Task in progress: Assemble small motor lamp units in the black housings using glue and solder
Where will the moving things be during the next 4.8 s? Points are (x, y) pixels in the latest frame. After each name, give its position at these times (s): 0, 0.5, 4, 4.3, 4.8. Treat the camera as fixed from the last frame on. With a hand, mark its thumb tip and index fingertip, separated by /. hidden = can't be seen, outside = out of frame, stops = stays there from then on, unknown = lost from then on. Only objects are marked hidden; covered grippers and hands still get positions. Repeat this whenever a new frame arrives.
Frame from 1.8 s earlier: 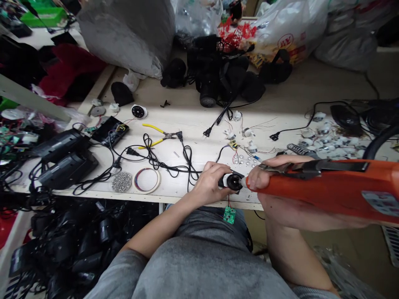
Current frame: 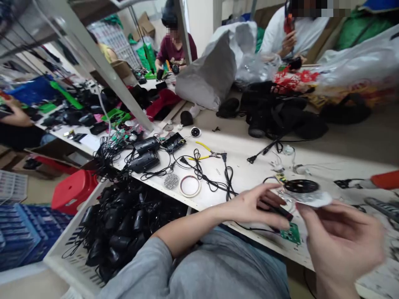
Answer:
round black-and-white motor lamp unit: (305, 193) (330, 173) hidden hidden hidden
black rectangular housing: (273, 208) (273, 208) (261, 207) (261, 210) (267, 210)
black power cord with green circuit board: (228, 183) (232, 165) (102, 148) hidden hidden
left hand: (291, 238)/(291, 202) (262, 145)/(259, 151) (95, 132)/(93, 131) (165, 130)/(166, 131) (195, 139)/(200, 127)
right hand: (295, 201)/(323, 208) (310, 178)/(349, 189) (245, 191)/(246, 186) (249, 199)/(247, 195) (263, 210)/(258, 206)

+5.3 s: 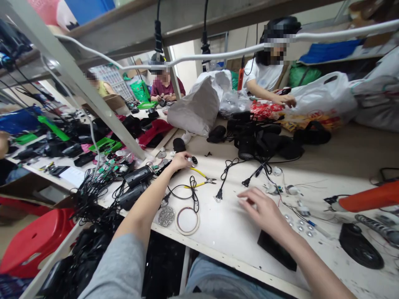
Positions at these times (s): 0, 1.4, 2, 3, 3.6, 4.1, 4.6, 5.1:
round black-and-white motor lamp unit: (193, 161) (290, 238) (292, 240) (300, 244) (300, 249) (284, 245) (289, 247) (289, 247)
soldering iron: (390, 232) (390, 232) (390, 232) (390, 232) (390, 232) (390, 232) (390, 232) outside
black power cord with green circuit board: (194, 195) (204, 202) (207, 207) (206, 207) (207, 207) (207, 208) (213, 210) (214, 211)
left hand: (192, 164)/(191, 158) (250, 258)/(253, 233) (277, 251)/(284, 257) (278, 255)/(277, 254) (286, 245)/(275, 234) (274, 246)/(264, 223) (305, 276)/(303, 254) (313, 282)/(315, 285)
right hand: (239, 199)/(237, 199) (287, 251)/(286, 233) (287, 251)/(289, 235) (297, 256)/(294, 236) (297, 261)/(293, 239) (287, 255)/(285, 234) (322, 280)/(318, 281) outside

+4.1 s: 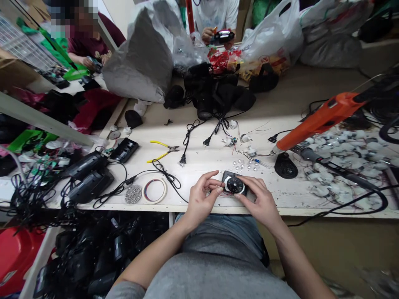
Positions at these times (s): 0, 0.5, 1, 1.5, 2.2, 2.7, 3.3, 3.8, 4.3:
soldering iron: (334, 167) (334, 167) (337, 168) (341, 277) (311, 285) (300, 278) (299, 251) (280, 241) (319, 232)
black power cord with green circuit board: (168, 176) (174, 177) stops
left hand: (224, 188)/(218, 173) (244, 201)/(243, 187) (250, 203)/(252, 204) (247, 203)/(247, 208) (251, 201)/(242, 204) (250, 200)/(240, 203) (248, 205)/(246, 209) (254, 210)/(254, 215) (250, 204)/(250, 209)
right hand: (236, 191)/(235, 176) (253, 199)/(250, 201) (307, 154)/(329, 144) (311, 253)/(305, 238) (280, 251)/(277, 240) (276, 250)/(278, 242) (271, 227)/(273, 217) (260, 215)/(256, 213) (305, 208)/(306, 206)

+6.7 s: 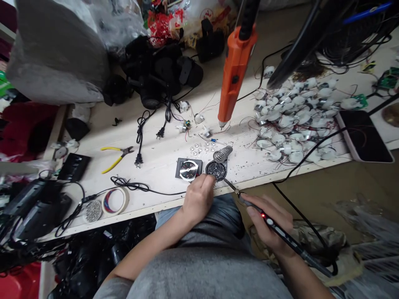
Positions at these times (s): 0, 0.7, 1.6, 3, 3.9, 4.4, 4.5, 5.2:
soldering iron: (274, 226) (269, 223) (259, 225) (263, 222) (265, 221) stops
right hand: (249, 205)/(240, 196) (245, 205)/(236, 196) (240, 204)/(231, 199) (242, 203)/(233, 196) (242, 199)/(234, 194) stops

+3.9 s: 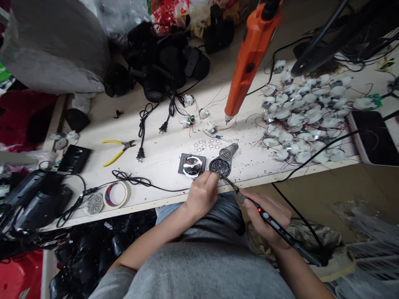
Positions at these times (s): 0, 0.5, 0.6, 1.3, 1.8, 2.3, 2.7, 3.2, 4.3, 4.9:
soldering iron: (271, 220) (271, 220) (273, 221) (272, 219) (271, 218) (272, 218) (273, 221) (283, 228) (219, 216) (207, 183)
left hand: (212, 180)/(218, 185) (211, 180)/(217, 185) (212, 180)/(218, 185) (214, 180)/(219, 185) (213, 180)/(218, 184) (213, 180)/(218, 185) (214, 181)/(219, 185) (204, 190)/(196, 183) (183, 190)/(179, 182) (167, 182)/(163, 177)
right hand: (247, 197)/(239, 192) (248, 199)/(239, 193) (249, 199)/(241, 193) (248, 198)/(241, 192) (247, 197)/(239, 190) (249, 198)/(241, 191) (250, 198)/(242, 192) (259, 205)/(251, 199) (207, 196)/(196, 190) (199, 178)/(191, 168)

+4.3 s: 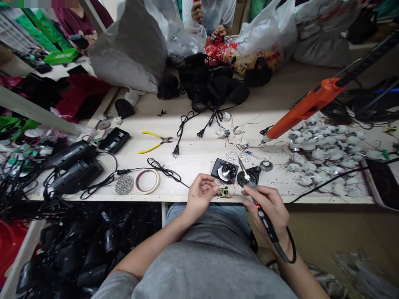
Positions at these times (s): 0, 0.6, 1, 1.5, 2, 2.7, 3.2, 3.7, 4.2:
soldering iron: (262, 213) (247, 185) (242, 180) (243, 180) (242, 179) (243, 180) (299, 240) (276, 228) (273, 224)
left hand: (223, 187)/(212, 181) (204, 178)/(197, 173) (217, 181)/(210, 178) (220, 179)/(215, 177) (222, 180)/(219, 177) stops
right hand: (246, 196)/(243, 186) (234, 181)/(236, 168) (229, 178)/(233, 163) (230, 178)/(235, 164) (231, 178)/(235, 165) (233, 178)/(234, 166) (274, 224)/(269, 214) (255, 210)/(248, 203) (250, 206)/(244, 200)

